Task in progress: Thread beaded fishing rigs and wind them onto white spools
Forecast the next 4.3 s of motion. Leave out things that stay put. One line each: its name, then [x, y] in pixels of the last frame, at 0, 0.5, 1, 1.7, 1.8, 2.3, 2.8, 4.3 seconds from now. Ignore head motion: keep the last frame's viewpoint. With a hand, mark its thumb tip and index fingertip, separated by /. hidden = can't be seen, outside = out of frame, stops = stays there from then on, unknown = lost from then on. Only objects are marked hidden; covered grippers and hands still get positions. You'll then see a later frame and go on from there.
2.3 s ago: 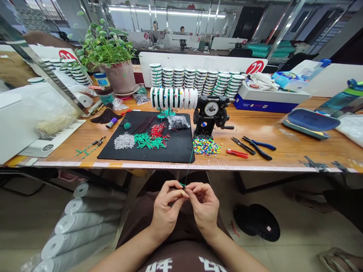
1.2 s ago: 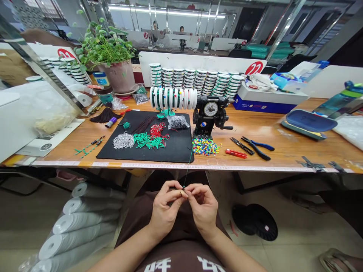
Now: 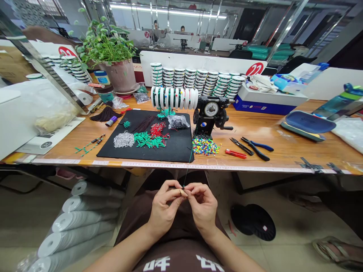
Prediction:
green beaded fishing rig: [183, 187] [183, 186] [184, 189] [181, 179] [183, 182] [184, 187] stops
blue-handled pliers: [256, 147] [256, 147] [256, 147] [256, 147] [256, 147] [263, 142] [198, 199] [191, 198]
left hand: [185, 195]/[189, 196] [185, 195]/[188, 197] [186, 198]/[189, 202] [183, 192]/[184, 193] [182, 191]/[183, 192] [180, 187]/[182, 191] [182, 191]/[184, 195] [181, 193]/[183, 198]
right hand: [187, 190]/[191, 195] [187, 190]/[191, 193] [188, 192]/[191, 198] [218, 171]/[217, 172] [248, 154]/[247, 153] [260, 145]/[264, 151] [198, 204]/[193, 213] [194, 204]/[193, 218]

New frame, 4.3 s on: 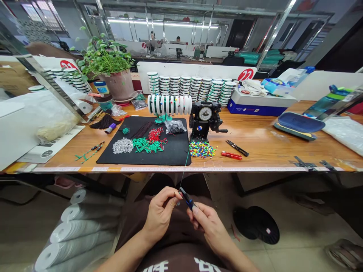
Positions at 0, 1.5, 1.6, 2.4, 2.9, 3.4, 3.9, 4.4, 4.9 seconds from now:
green beaded fishing rig: [180, 191] [183, 199] [185, 199] [186, 203] [195, 206] [193, 207] [190, 212] [191, 207] [199, 206]
blue-handled pliers: [189, 201] [259, 148] [265, 152] stops
needle tool with translucent handle: [178, 203] [186, 206] [187, 205] [183, 218] [180, 220] [184, 220] [189, 221] [189, 225] [193, 220]
left hand: [179, 196]/[182, 201] [180, 205]/[185, 210] [181, 205]/[186, 210] [184, 204]/[184, 206] [180, 204]/[180, 206] [182, 206]/[183, 209] [187, 209]/[187, 212] [188, 211]/[186, 214] [193, 207]/[190, 212]
right hand: [192, 206]/[191, 221] [247, 156]/[249, 161] [221, 179]/[220, 182] [185, 201]/[189, 208] [186, 205]/[186, 210] [184, 208]/[184, 211] [190, 202]/[192, 217] [195, 201]/[189, 209] [198, 195]/[195, 205]

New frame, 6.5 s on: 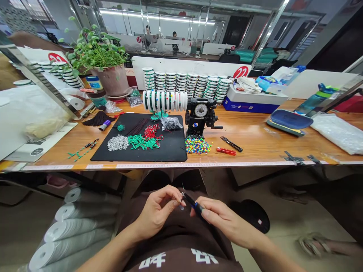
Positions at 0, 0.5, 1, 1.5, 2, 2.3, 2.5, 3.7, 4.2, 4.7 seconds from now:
green beaded fishing rig: [183, 196] [183, 198] [183, 199] [181, 192] [184, 195] [184, 194] [184, 195] [190, 211] [189, 211] [192, 218]
blue-handled pliers: [195, 206] [194, 207] [237, 171] [256, 146] [262, 150] stops
black thread snips: [231, 144] [231, 144] [231, 144] [231, 144] [230, 140] [210, 175] [197, 198] [239, 138] [237, 140] [237, 140]
red lighter: [226, 151] [226, 151] [226, 151] [226, 151] [226, 151] [226, 151] [226, 151] [226, 151] [228, 150] [198, 193]
needle tool with translucent handle: [182, 206] [180, 207] [178, 208] [179, 202] [186, 207] hidden hidden [188, 214] [186, 214] [190, 218]
left hand: [180, 200]/[180, 206] [179, 205]/[183, 211] [177, 195]/[176, 198] [179, 195]/[178, 199] [185, 201]/[182, 203] [182, 200]/[184, 203] [182, 200]/[184, 204] [185, 198]/[182, 198] [181, 197]/[180, 196] [186, 201]/[183, 199]
right hand: [200, 209]/[194, 221] [197, 211]/[197, 226] [234, 175]/[235, 182] [248, 145]/[249, 146] [233, 140]/[230, 141] [217, 166]/[212, 174] [200, 194]/[200, 211] [235, 137]/[235, 138] [220, 151]/[226, 151] [200, 187]/[190, 197]

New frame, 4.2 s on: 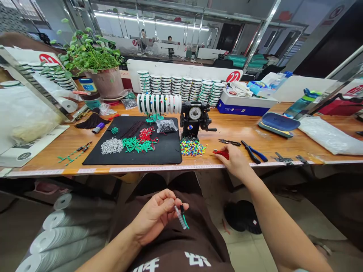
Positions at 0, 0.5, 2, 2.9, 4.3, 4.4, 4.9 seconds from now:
green beaded fishing rig: [183, 215] [187, 221] [188, 221] [178, 197] [199, 180] [189, 187] [180, 199]
red lighter: [222, 153] [193, 196] [187, 201] [228, 147] stops
needle tool with translucent handle: [180, 218] [184, 222] [186, 221] [180, 209] [165, 148] stops
left hand: [176, 201]/[175, 199] [180, 204]/[177, 203] [182, 204]/[180, 204] [176, 198]/[174, 200] [195, 176]/[197, 167] [198, 197]/[197, 187] [182, 201]/[181, 202]
right hand: [214, 153]/[221, 154] [195, 190]/[185, 200] [185, 193]/[185, 204] [181, 201]/[178, 199] [201, 185]/[200, 183] [198, 190]/[196, 188] [188, 197]/[183, 198]

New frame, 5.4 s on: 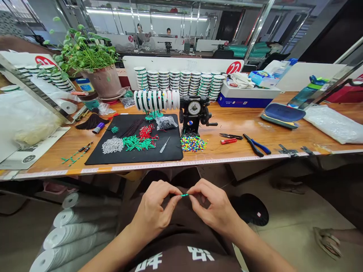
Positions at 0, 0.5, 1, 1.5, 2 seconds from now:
green beaded fishing rig: [185, 196] [189, 196] [187, 197] [195, 200] [196, 202]
left hand: [178, 196]/[180, 199] [178, 196]/[181, 199] [180, 196]/[182, 200] [184, 199]/[187, 200] [184, 199]/[187, 202]

